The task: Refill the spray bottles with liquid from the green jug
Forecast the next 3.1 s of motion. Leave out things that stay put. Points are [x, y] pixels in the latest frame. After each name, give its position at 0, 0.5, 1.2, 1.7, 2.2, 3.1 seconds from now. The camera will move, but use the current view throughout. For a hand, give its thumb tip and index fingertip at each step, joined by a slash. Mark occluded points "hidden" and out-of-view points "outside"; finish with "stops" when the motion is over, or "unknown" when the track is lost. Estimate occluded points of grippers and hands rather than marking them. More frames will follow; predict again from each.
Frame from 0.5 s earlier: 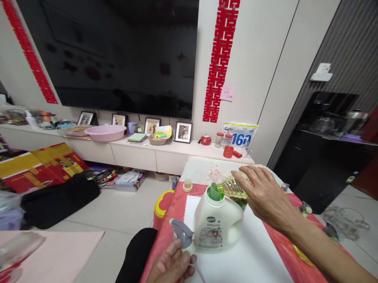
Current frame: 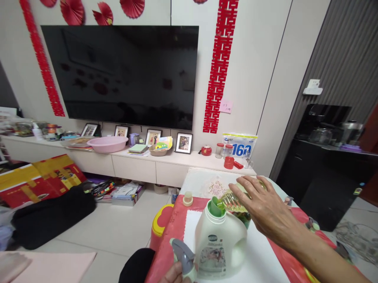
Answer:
yellow ribbed spray bottle: [235, 202] [237, 195] [238, 190] [239, 190] [257, 220] outside
grey spray head with tube: hidden [184, 253] [184, 251] [185, 251] [169, 231] [166, 224]
right hand: [256, 200]/[232, 187] [249, 195]/[229, 188] [238, 193]/[228, 187] [238, 194]/[227, 186] [257, 233]/[256, 201] outside/[238, 253]

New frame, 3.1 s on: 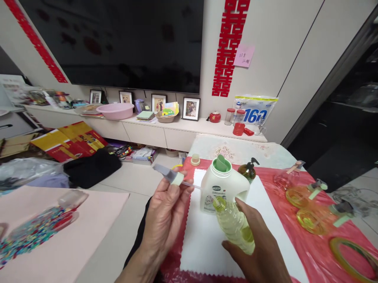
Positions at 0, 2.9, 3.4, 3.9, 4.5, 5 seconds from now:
yellow ribbed spray bottle: [235, 224] hidden [282, 218] [264, 180] [240, 171] [228, 163]
grey spray head with tube: [170, 175] hidden [306, 196] [276, 164] [243, 154] [232, 148]
dark green pump bottle: [247, 172] [247, 172] [247, 172] [247, 172] [226, 162] [205, 145]

